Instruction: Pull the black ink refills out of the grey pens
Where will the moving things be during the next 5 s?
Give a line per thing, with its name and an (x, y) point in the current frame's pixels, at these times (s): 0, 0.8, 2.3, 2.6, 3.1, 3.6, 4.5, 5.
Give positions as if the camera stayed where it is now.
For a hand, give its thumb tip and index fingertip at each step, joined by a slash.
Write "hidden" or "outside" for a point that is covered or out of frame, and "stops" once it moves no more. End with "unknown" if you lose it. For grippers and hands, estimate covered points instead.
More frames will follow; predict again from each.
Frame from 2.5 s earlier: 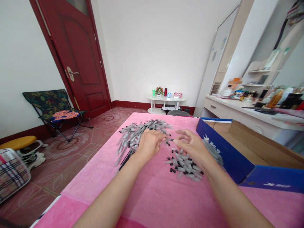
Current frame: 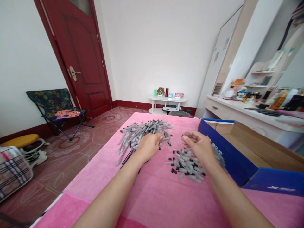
grey pen: (161, 139) (163, 135) (162, 143) (171, 138) hidden hidden hidden hidden
left hand: (161, 138)/(160, 143) (158, 135)/(158, 140) (162, 134)/(158, 126) (169, 143)/(172, 137) (167, 141)/(172, 139) (137, 135)/(139, 134) (129, 144)/(125, 140) (136, 140)/(135, 140)
right hand: (184, 138)/(184, 137) (203, 131)/(202, 134) (178, 140)/(177, 140) (177, 139)/(177, 136) (205, 139)/(207, 142) (217, 148)/(217, 148) (198, 141)/(203, 145) (191, 142)/(194, 144)

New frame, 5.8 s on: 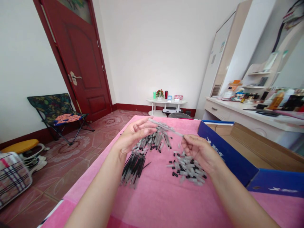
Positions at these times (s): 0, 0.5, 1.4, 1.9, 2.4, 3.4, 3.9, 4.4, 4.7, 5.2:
grey pen: (171, 130) (159, 132) (159, 135) (158, 133) (157, 134) (158, 135) (158, 135) (153, 132) stops
grey pen tip: hidden (172, 140) (169, 145) (170, 145) (170, 145) (170, 146) (170, 145) (177, 144) (181, 146) (184, 153)
left hand: (151, 131)/(155, 120) (166, 133)/(166, 133) (166, 136)/(166, 138) (165, 135)/(166, 137) (165, 135)/(165, 138) (165, 135)/(165, 139) (165, 135)/(164, 138) (158, 131)/(158, 135) stops
right hand: (184, 137)/(182, 143) (175, 141)/(173, 148) (171, 146)/(173, 155) (172, 143)/(171, 151) (171, 144)/(171, 151) (168, 148)/(170, 149) (170, 144)/(169, 150) (175, 143)/(177, 146) (183, 146)/(184, 146) (187, 156)/(186, 155)

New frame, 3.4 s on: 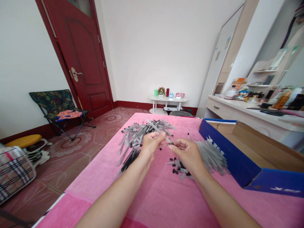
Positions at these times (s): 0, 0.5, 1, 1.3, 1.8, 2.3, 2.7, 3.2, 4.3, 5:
grey pen: (159, 132) (159, 132) (154, 129) (153, 129) (155, 130) (172, 149) (175, 153) (163, 139) (165, 138) (169, 142)
black ink refill: hidden hidden hidden hidden hidden hidden (161, 178) (155, 176) (151, 171) (151, 171)
grey pen tip: (171, 144) (171, 143) (178, 142) (182, 143) (185, 151) hidden hidden hidden hidden hidden
left hand: (166, 132)/(166, 136) (166, 132)/(165, 136) (159, 128)/(159, 132) (158, 128)/(158, 131) (159, 129)/(159, 131) (175, 150)/(174, 156) (178, 159)/(177, 163) (170, 145)/(166, 149) (160, 139)/(163, 140) (171, 144)/(170, 148)
right hand: (169, 145)/(171, 146) (171, 142)/(170, 148) (176, 141)/(179, 144) (184, 143)/(185, 144) (188, 154)/(187, 153) (186, 135)/(183, 137) (183, 135)/(182, 138) (158, 169)/(162, 176) (175, 137)/(176, 140) (173, 141)/(175, 145)

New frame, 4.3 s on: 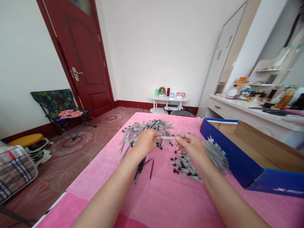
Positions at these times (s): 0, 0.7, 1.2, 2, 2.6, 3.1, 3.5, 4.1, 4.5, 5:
grey pen: (166, 137) (170, 142) (151, 142) (168, 141) (214, 151) hidden hidden hidden hidden hidden
grey pen: hidden hidden hidden hidden hidden hidden (158, 139) (166, 142) (169, 139) (167, 142)
left hand: (160, 138)/(163, 140) (172, 144)/(171, 147) (156, 129)/(158, 132) (166, 135)/(165, 132) (133, 135)/(132, 132) (126, 149)/(127, 145) (161, 135)/(161, 131) (165, 143)/(170, 141) (171, 142)/(174, 142) (167, 141)/(166, 147)
right hand: (176, 137)/(177, 140) (174, 140)/(176, 145) (192, 137)/(193, 140) (173, 148)/(172, 145) (217, 150)/(215, 149) (216, 150)/(214, 147) (177, 144)/(175, 143) (176, 140)/(177, 145) (177, 138)/(178, 148) (173, 143)/(174, 144)

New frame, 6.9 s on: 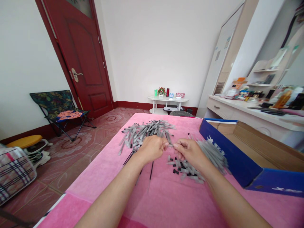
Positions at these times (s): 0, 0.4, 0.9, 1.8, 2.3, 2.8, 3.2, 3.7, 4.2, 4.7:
grey pen: (168, 145) (165, 143) (161, 141) (164, 133) (148, 129) (163, 130) (169, 136) (178, 131) (141, 124) (134, 121)
black ink refill: hidden hidden hidden (167, 146) (167, 145) (167, 144) (162, 145) (157, 146) (151, 147) (145, 163)
left hand: (165, 144)/(164, 149) (164, 141)/(162, 147) (158, 130)/(158, 128) (167, 133)/(169, 134) (149, 128)/(149, 127) (170, 133)/(169, 134) (169, 142)/(169, 142) (164, 139)/(165, 124) (145, 117)/(145, 121) (139, 113)/(141, 116)
right hand: (174, 145)/(176, 150) (176, 143)/(179, 147) (168, 145)/(165, 152) (168, 145)/(167, 152) (169, 150)/(168, 151) (167, 147)/(167, 150) (178, 138)/(175, 140) (184, 137)/(185, 139) (156, 161)/(158, 168) (141, 169)/(142, 176)

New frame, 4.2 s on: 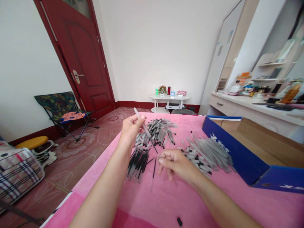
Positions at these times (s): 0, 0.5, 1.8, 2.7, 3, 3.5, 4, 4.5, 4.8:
grey pen: (143, 123) (136, 120) (148, 125) (165, 146) (167, 149) (174, 143) hidden hidden hidden
black ink refill: (153, 146) (148, 162) hidden hidden hidden hidden hidden hidden hidden
left hand: (147, 116)/(146, 120) (141, 112)/(143, 115) (152, 118)/(154, 122) (168, 137)/(171, 141) (170, 140)/(173, 144) (177, 142)/(181, 141) (187, 158)/(186, 147) (196, 172)/(192, 154) (196, 173)/(192, 154)
right hand: (159, 160)/(161, 167) (144, 167)/(145, 174) (178, 151)/(176, 152) (197, 132)/(189, 141) (200, 131)/(192, 139) (176, 153)/(174, 149) (209, 144)/(213, 147) (201, 152)/(211, 143) (207, 151)/(211, 144)

